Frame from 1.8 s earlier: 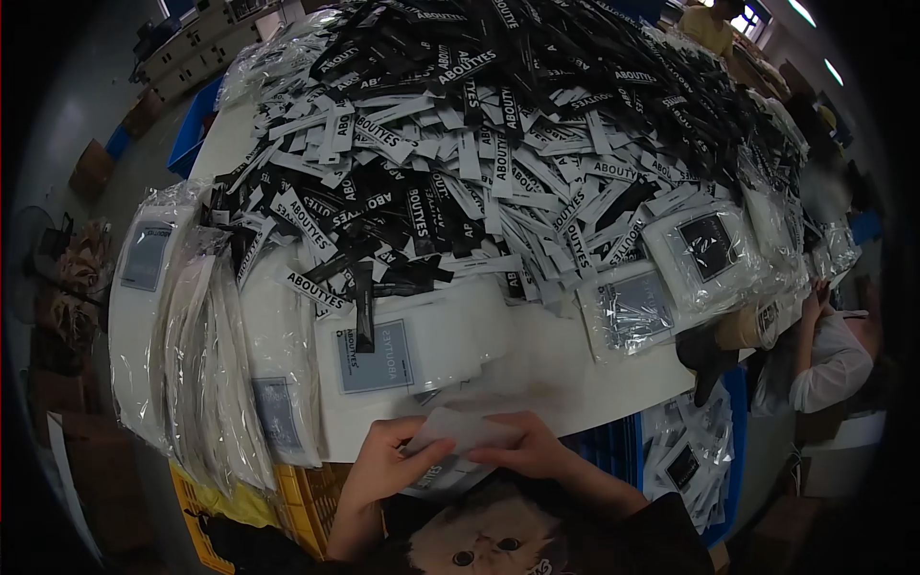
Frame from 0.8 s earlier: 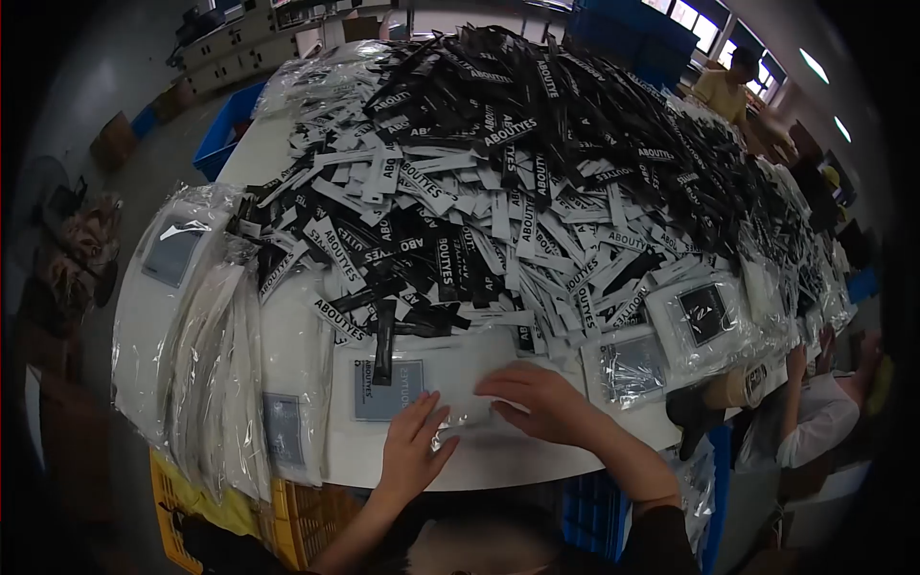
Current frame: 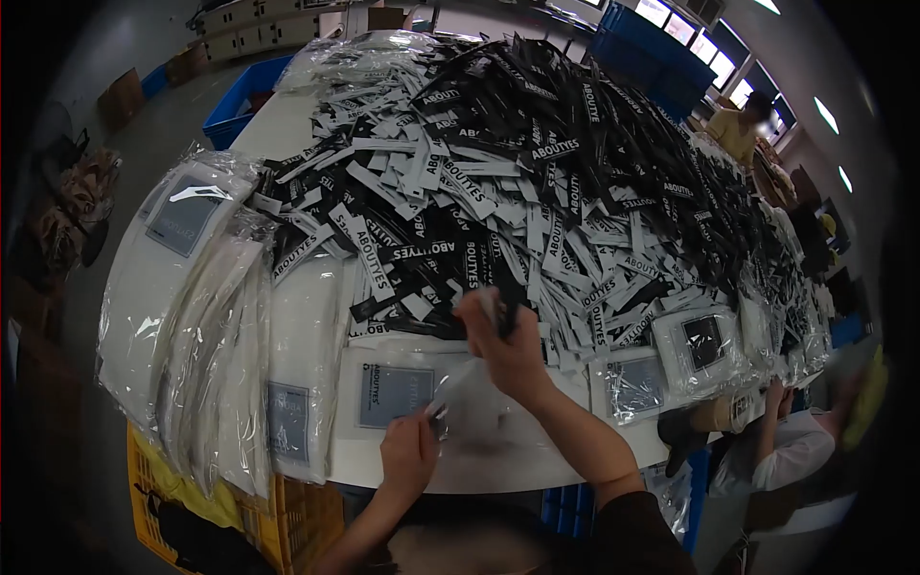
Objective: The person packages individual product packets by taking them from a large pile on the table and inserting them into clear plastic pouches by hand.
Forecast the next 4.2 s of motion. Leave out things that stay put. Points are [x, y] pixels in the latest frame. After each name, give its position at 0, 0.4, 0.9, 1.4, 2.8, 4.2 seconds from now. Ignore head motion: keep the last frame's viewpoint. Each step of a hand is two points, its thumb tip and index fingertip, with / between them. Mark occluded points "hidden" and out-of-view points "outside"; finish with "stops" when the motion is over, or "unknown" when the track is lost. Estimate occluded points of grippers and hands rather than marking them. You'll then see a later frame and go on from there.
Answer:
clear plastic pouch with blue label: [424, 397] [425, 395] [466, 424] [426, 428] [471, 486] [504, 471]
black and white ABOUTYES packets: [502, 310] [630, 449] [606, 467] [504, 477] [549, 459] hidden
left hand: [438, 427]/[437, 410] [425, 421]/[426, 413] [483, 473]/[502, 446] [460, 480]/[452, 463] [473, 477]/[462, 441] [498, 475]/[494, 465]
right hand: [469, 307]/[464, 316] [632, 431]/[626, 437] [586, 451]/[576, 469] [474, 490]/[471, 458] [513, 467]/[504, 442] [522, 483]/[517, 471]

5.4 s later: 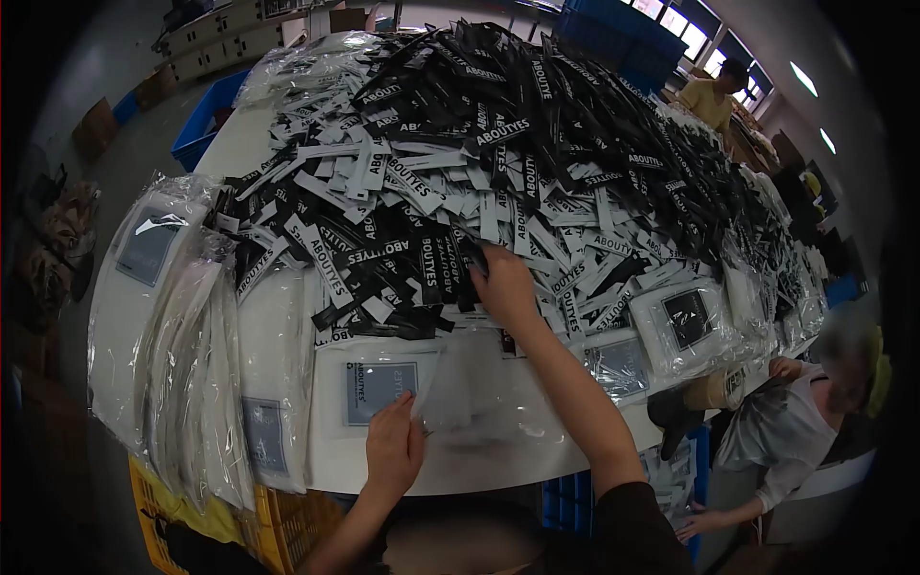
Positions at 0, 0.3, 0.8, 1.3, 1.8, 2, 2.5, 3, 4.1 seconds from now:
clear plastic pouch with blue label: [404, 391] [401, 392] [404, 390] [418, 413] [431, 425] [408, 440] [390, 458] [450, 478] [453, 488]
black and white ABOUTYES packets: [473, 256] [492, 286] [610, 427] [600, 458] [505, 443] [472, 472] [444, 478] [535, 473] [515, 455]
left hand: [416, 426]/[413, 401] [418, 432]/[416, 410] [418, 423]/[416, 405] [431, 450]/[435, 426] [468, 484]/[470, 447] [445, 475]/[444, 464] [445, 482]/[442, 465] [492, 518]/[485, 466] [440, 467]/[444, 461]
right hand: [478, 264]/[483, 251] [486, 304]/[506, 295] [597, 417]/[594, 424] [584, 435]/[583, 442] [480, 470]/[484, 463] [450, 487]/[445, 464] [460, 483]/[439, 439] [491, 493]/[485, 466] [523, 430]/[505, 439]

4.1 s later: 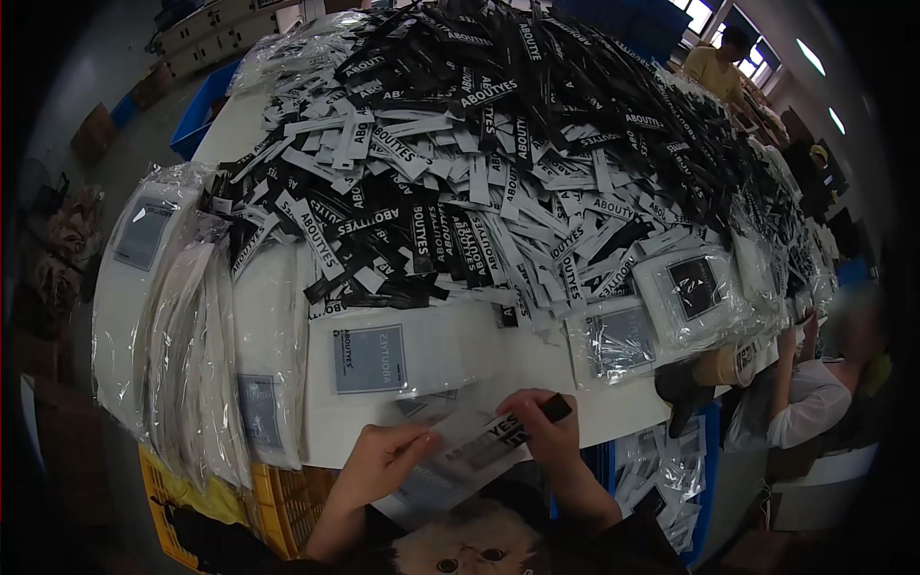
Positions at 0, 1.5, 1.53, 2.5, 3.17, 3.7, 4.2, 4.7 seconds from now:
clear plastic pouch with blue label: [443, 463] [606, 475] [612, 477] hidden hidden hidden hidden hidden
clear plastic pouch with blue label: [398, 356] [398, 356] [398, 356] [398, 356] [385, 360] [389, 420] [388, 447] [376, 411]
black and white ABOUTYES packets: hidden hidden hidden [516, 249] [593, 434] [494, 441] [448, 455] [434, 424]
left hand: [430, 440]/[434, 435] [468, 435]/[469, 415] [461, 429]/[461, 408] [445, 402]/[436, 377] [401, 404]/[405, 375] [407, 466]/[409, 435] [411, 446]/[406, 419] [433, 436]/[425, 417]
right hand: [516, 402]/[498, 411] [602, 468]/[594, 454] [605, 468]/[600, 450] [513, 275]/[517, 277] [592, 425]/[584, 436] [472, 427]/[468, 443] [445, 460]/[446, 444] [440, 439]/[426, 408]

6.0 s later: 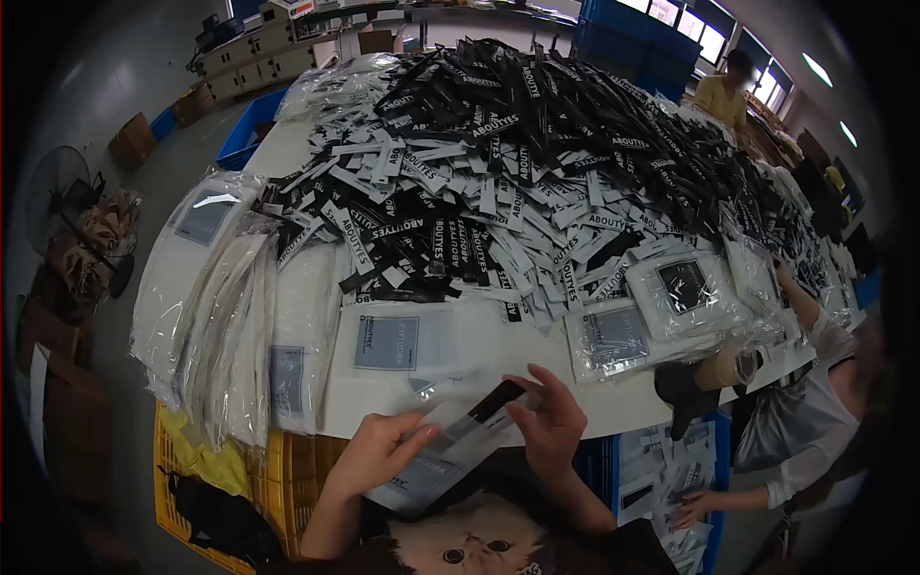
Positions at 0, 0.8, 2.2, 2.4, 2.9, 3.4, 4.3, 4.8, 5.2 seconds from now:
clear plastic pouch with blue label: [438, 453] [434, 496] [642, 483] hidden hidden hidden hidden hidden hidden
black and white ABOUTYES packets: hidden hidden hidden hidden hidden [482, 243] [483, 284] [625, 374] [615, 394]
left hand: [434, 431]/[425, 438] [457, 472]/[450, 471] [451, 403]/[453, 397] [443, 388]/[445, 384] [452, 442]/[459, 437] [426, 417]/[435, 406] [441, 373]/[441, 347] [422, 369]/[430, 337] [420, 367]/[430, 338]
right hand: [514, 399]/[523, 371] [471, 477]/[474, 484] [613, 493]/[649, 479] [624, 511]/[660, 504] [606, 360]/[607, 357] [471, 258]/[485, 245] [501, 298]/[505, 288] [590, 367]/[600, 360] [590, 371]/[589, 369]

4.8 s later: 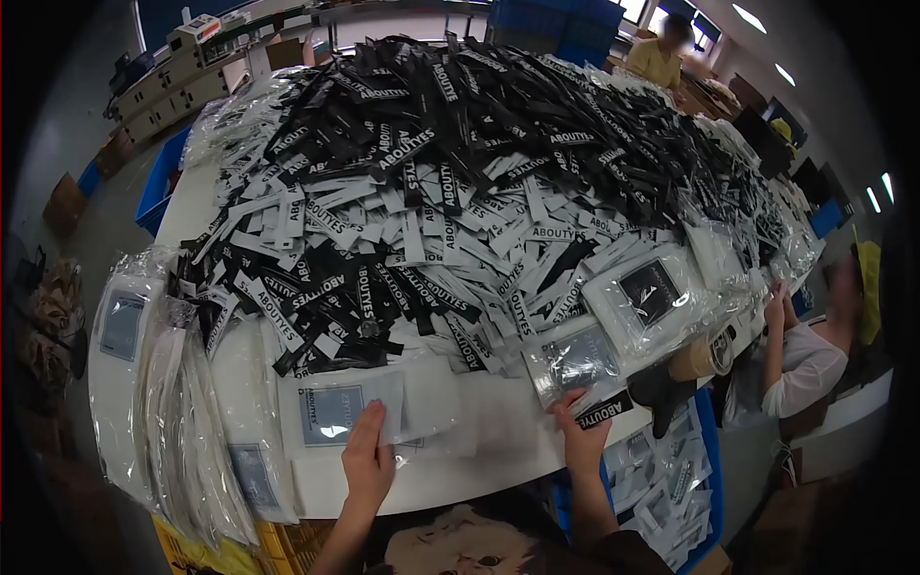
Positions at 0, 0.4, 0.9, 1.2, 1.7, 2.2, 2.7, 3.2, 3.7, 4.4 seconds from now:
clear plastic pouch with blue label: [368, 408] [363, 411] [371, 413] [395, 440] [375, 445] [376, 434] [406, 467] [395, 498] [406, 493] [604, 479]
black and white ABOUTYES packets: [598, 408] [590, 433] [565, 451] [494, 433] [450, 455] [446, 462] [514, 442] [436, 465] [408, 513] hidden
left hand: [381, 442]/[380, 410] [379, 441]/[381, 410] [348, 436]/[343, 416] [431, 480]/[438, 446] [402, 466]/[408, 456] [401, 470]/[382, 453] [447, 490]/[401, 424] [386, 476]/[388, 465] [396, 477]/[394, 479] [420, 453]/[413, 437]
right hand: [558, 407]/[568, 398] [560, 415]/[558, 411] [549, 434]/[546, 442] [468, 436]/[469, 451] [421, 474]/[415, 440] [439, 464]/[428, 436] [498, 430]/[473, 417] [459, 433]/[453, 420] [440, 463]/[436, 465] [597, 481]/[588, 458]

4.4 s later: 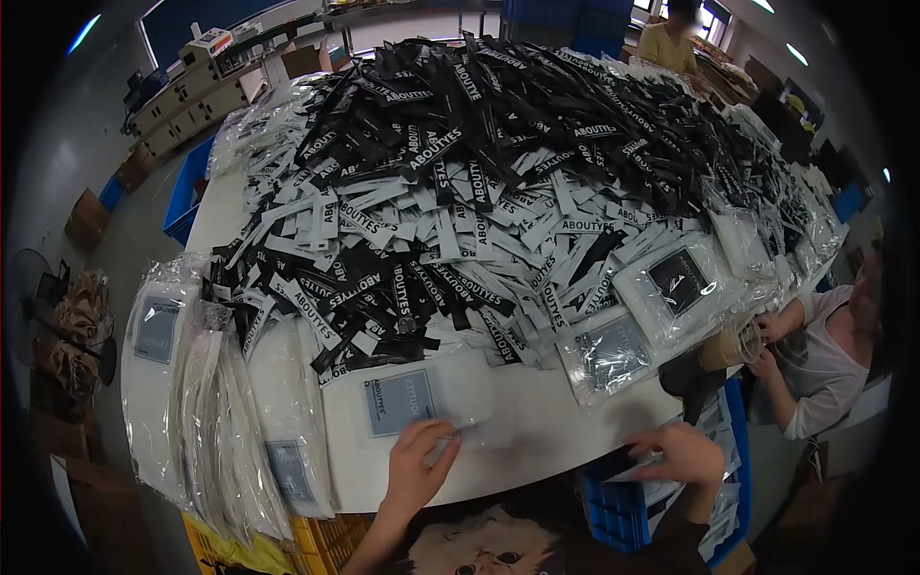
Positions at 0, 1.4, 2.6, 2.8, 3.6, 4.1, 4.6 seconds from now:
clear plastic pouch with blue label: [424, 397] [424, 397] [440, 417] [440, 423] [429, 436] [462, 448] [448, 474]
black and white ABOUTYES packets: hidden [493, 272] [601, 450] [511, 431] [488, 467] [540, 418] [505, 431]
left hand: [457, 445]/[450, 429] [467, 435]/[455, 412] [445, 451]/[447, 426] [471, 466]/[478, 435] [448, 474]/[442, 457] [486, 474]/[438, 413] [453, 461]/[417, 419]
right hand: [629, 470]/[621, 448] [482, 281]/[494, 274] [582, 427]/[577, 445] [497, 428]/[503, 440] [474, 460]/[466, 419] [501, 434]/[488, 424] [476, 447]/[468, 416]

